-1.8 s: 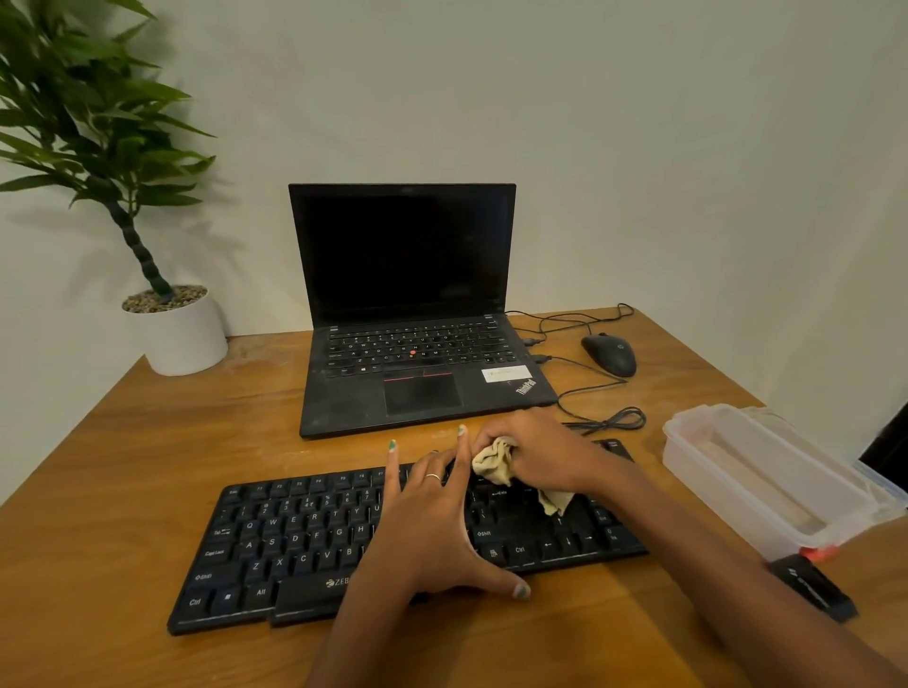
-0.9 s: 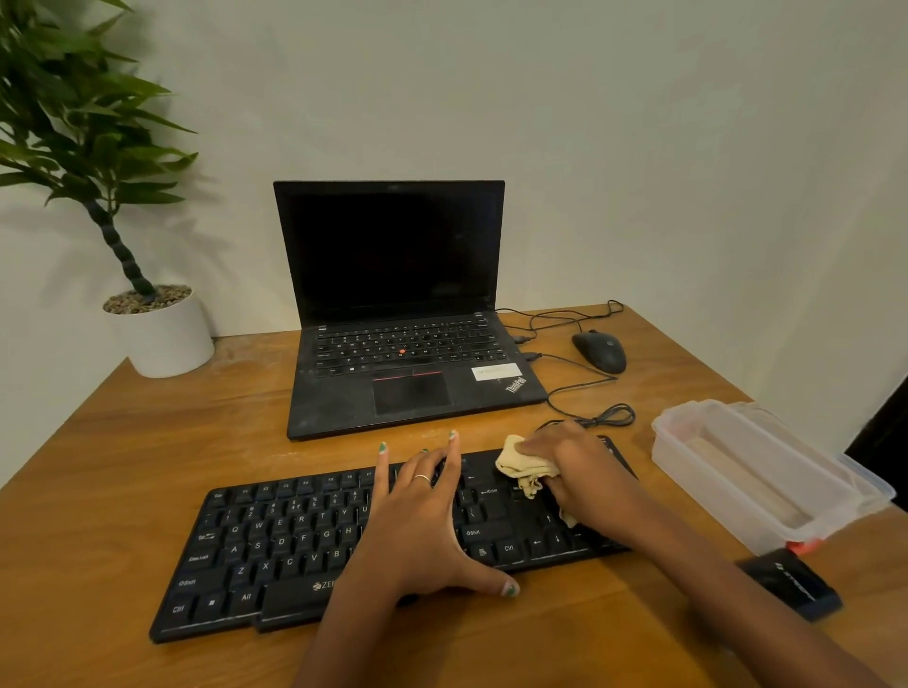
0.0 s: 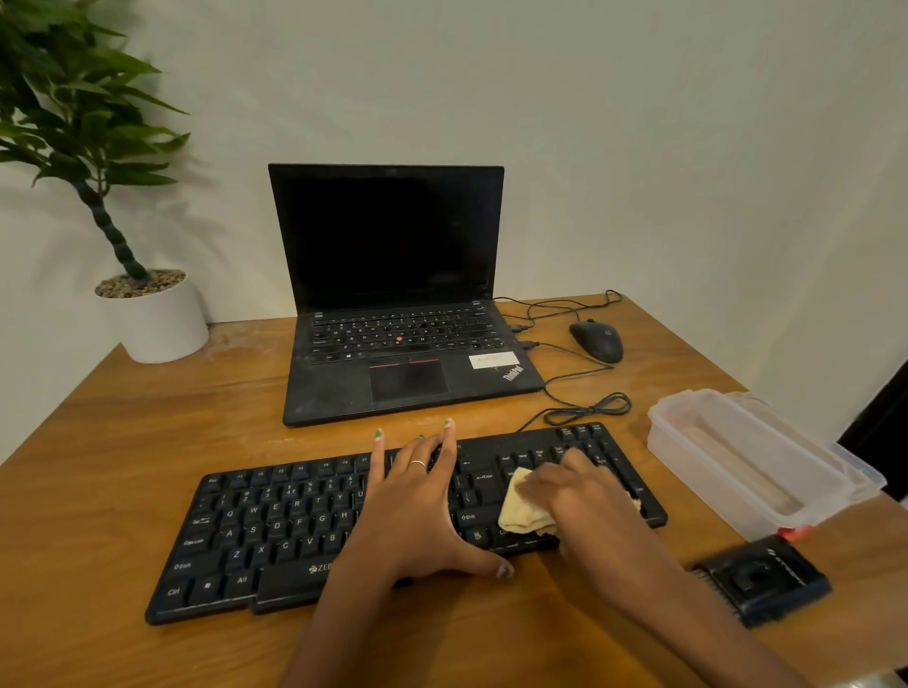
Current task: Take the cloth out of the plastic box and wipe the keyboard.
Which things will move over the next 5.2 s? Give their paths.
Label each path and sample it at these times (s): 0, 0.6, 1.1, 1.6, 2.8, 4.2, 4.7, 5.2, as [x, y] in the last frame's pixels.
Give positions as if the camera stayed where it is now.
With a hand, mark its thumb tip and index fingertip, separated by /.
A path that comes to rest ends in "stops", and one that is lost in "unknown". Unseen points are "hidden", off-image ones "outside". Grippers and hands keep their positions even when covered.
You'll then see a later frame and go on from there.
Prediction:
pale yellow cloth: [526, 506] [522, 524] [554, 500] [573, 521] [531, 533] [521, 497] [479, 505] [473, 475]
left hand: [514, 561]/[453, 407] [506, 554]/[450, 408] [510, 556]/[452, 411] [510, 554]/[453, 411] [510, 553]/[455, 408] [503, 548]/[452, 407] [448, 570]/[399, 417] [447, 569]/[400, 421]
right hand: [561, 561]/[520, 515] [531, 503]/[488, 478] [566, 505]/[523, 448] [579, 498]/[534, 452] [538, 613]/[523, 542] [473, 584]/[463, 504] [432, 525]/[418, 474] [480, 467]/[456, 425]

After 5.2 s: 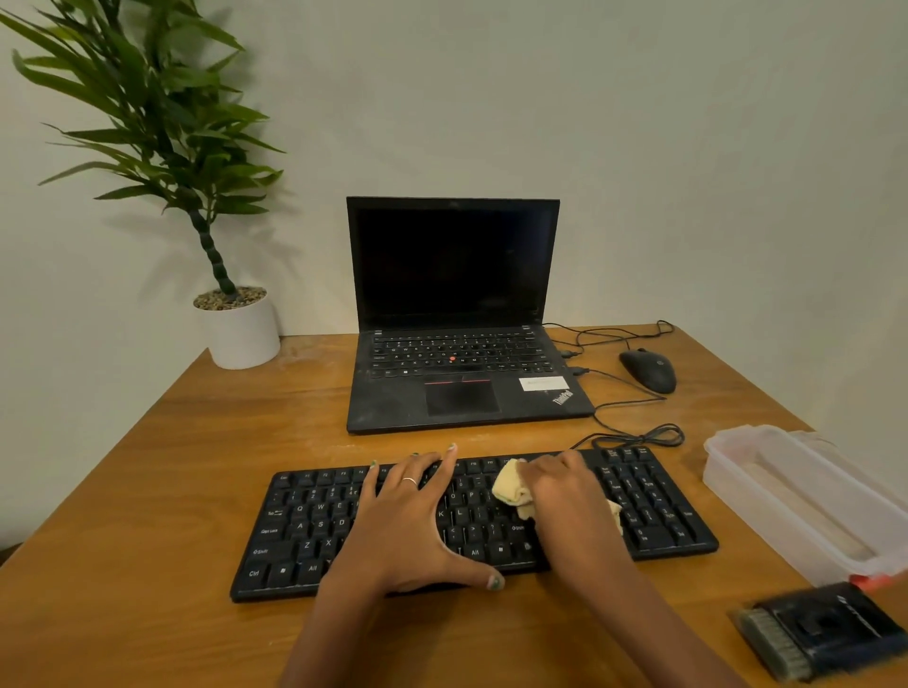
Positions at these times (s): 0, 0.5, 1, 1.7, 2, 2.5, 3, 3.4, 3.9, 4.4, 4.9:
pale yellow cloth: [525, 491] [527, 506] [504, 475] [543, 498] [523, 490] [548, 536] [547, 525] [563, 568] [509, 540] [502, 583] [490, 569]
left hand: [500, 578]/[456, 435] [499, 580]/[454, 433] [504, 573]/[444, 421] [503, 572]/[445, 426] [502, 572]/[445, 430] [474, 589]/[415, 457] [404, 573]/[339, 460] [382, 579]/[304, 478] [379, 588]/[300, 492] [371, 597]/[294, 495] [366, 602]/[296, 497]
right hand: [532, 484]/[510, 442] [477, 568]/[467, 508] [488, 470]/[473, 449] [496, 523]/[481, 477] [519, 496]/[488, 452] [542, 640]/[489, 565] [529, 541]/[512, 480] [511, 588]/[478, 570] [509, 583]/[484, 511] [411, 672]/[421, 556] outside/[409, 582]

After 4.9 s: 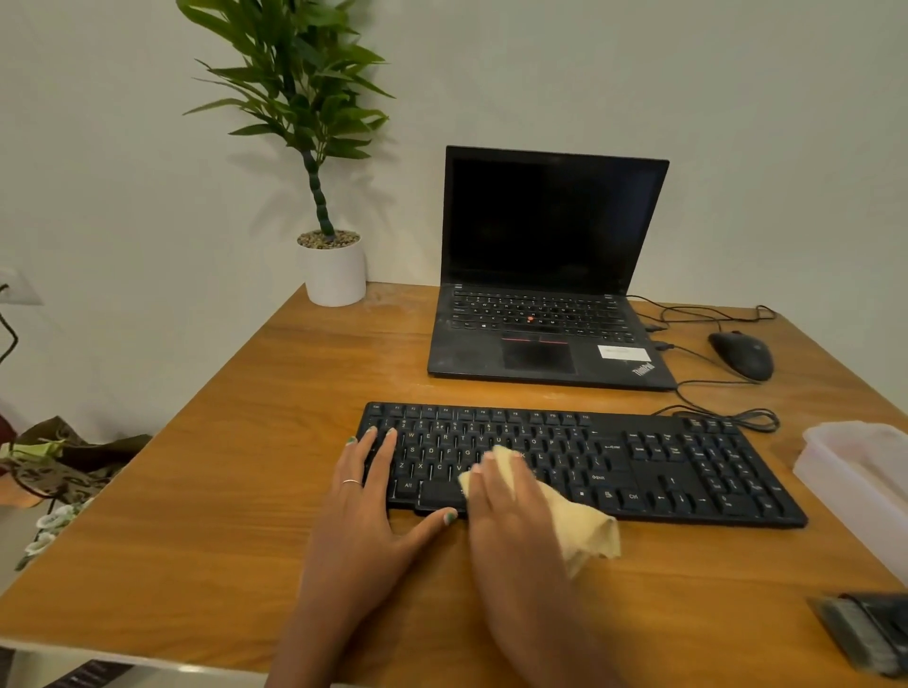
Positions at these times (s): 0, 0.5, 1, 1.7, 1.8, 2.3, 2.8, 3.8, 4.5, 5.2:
pale yellow cloth: [558, 514] [590, 507] [608, 488] [599, 467] [609, 464] [569, 449] [544, 437] [555, 419] [573, 421] [484, 426]
right hand: [473, 610]/[479, 511] [497, 500]/[493, 441] [540, 480]/[528, 434] [568, 467]/[546, 428] [571, 462]/[554, 426] [515, 459]/[496, 427] [497, 445]/[472, 422] [543, 437]/[528, 394] [542, 435]/[534, 408] [420, 439]/[407, 411]

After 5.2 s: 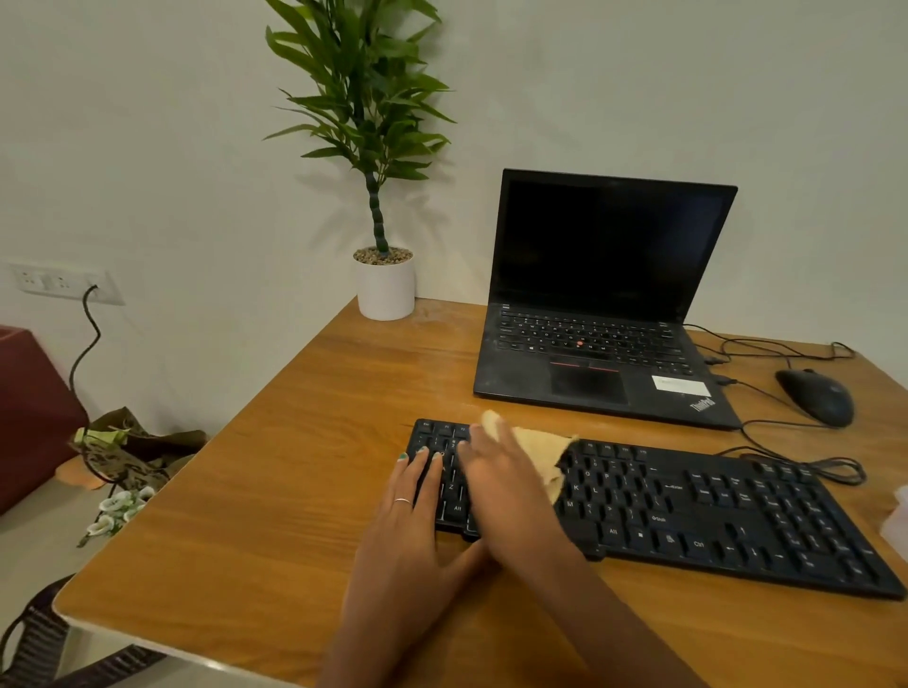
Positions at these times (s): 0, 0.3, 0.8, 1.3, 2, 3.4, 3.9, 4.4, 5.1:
pale yellow cloth: [532, 452] [513, 426] [508, 444] [479, 439] [470, 432] [474, 454] [460, 451] [467, 434] [469, 435]
left hand: [497, 531]/[432, 434] [500, 527]/[431, 432] [498, 544]/[415, 435] [500, 536]/[414, 433] [502, 541]/[401, 428] [490, 533]/[376, 422] stops
right hand: [467, 461]/[454, 431] [509, 451]/[510, 404] [466, 460]/[453, 433] [456, 457]/[436, 425] [419, 449]/[409, 436] [427, 494]/[403, 452] [438, 489]/[412, 453] [455, 473]/[428, 422] [470, 468]/[438, 417]

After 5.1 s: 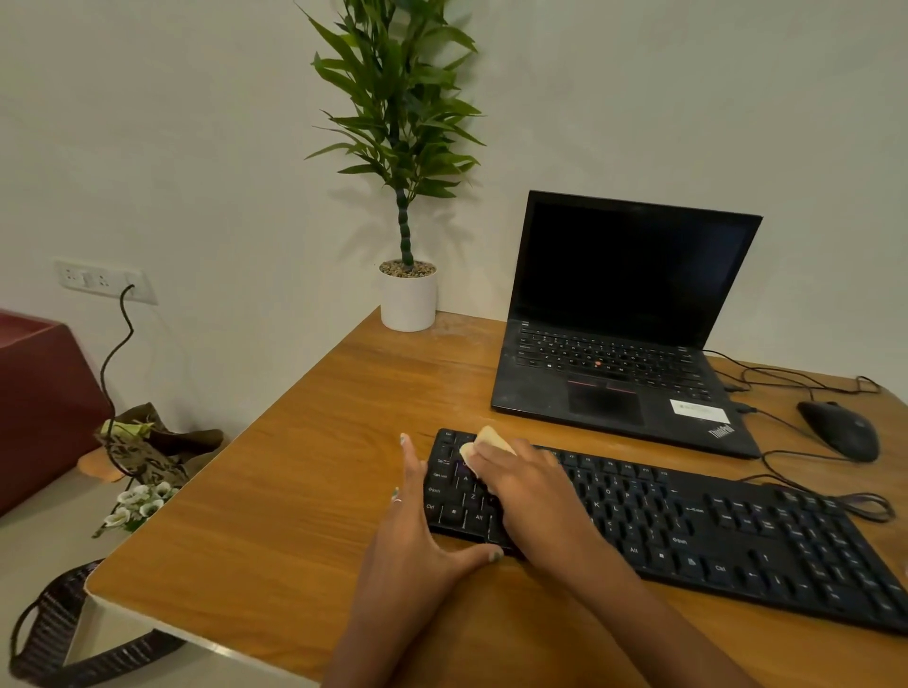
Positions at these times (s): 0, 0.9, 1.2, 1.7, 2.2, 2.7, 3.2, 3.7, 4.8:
pale yellow cloth: [488, 447] [583, 500] [648, 457] [601, 459] [601, 457] [508, 430] [575, 447] [475, 434] [721, 471]
left hand: [508, 550]/[397, 429] [512, 555]/[402, 433] [517, 555]/[405, 432] [535, 558]/[455, 438] [578, 565]/[534, 456] [580, 563]/[533, 455] [575, 564]/[532, 456] [581, 570]/[533, 457] [580, 573]/[536, 453]
right hand: [487, 479]/[458, 427] [554, 560]/[511, 495] [623, 482]/[598, 441] [619, 466]/[579, 426] [592, 466]/[582, 424] [507, 428]/[492, 423] [557, 436]/[539, 449] [485, 426]/[446, 422] [695, 456]/[672, 467]

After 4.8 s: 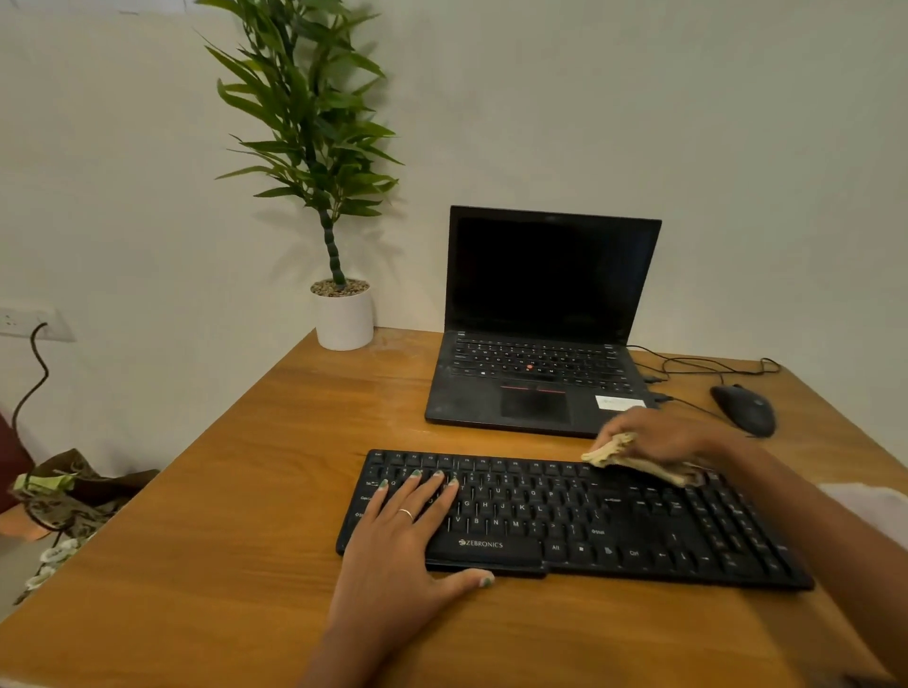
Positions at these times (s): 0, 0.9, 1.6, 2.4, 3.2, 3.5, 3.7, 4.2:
pale yellow cloth: [636, 460] [742, 472] [771, 531] [763, 576] [751, 541] [761, 578] [771, 588] [751, 621]
black external keyboard: [563, 515] [563, 515] [572, 532] [514, 517] stops
left hand: [497, 575]/[460, 461] [498, 574]/[459, 469] [542, 601]/[498, 484] [691, 587]/[659, 491] [692, 586]/[663, 492] [688, 582]/[661, 493] [683, 581]/[659, 493] [636, 490]/[607, 444]
right hand: [612, 448]/[593, 461] [739, 466]/[714, 463] [775, 501]/[754, 481] [774, 541]/[746, 517] [764, 522]/[721, 486] [739, 585]/[737, 524] [722, 612]/[744, 525] outside/[725, 609]

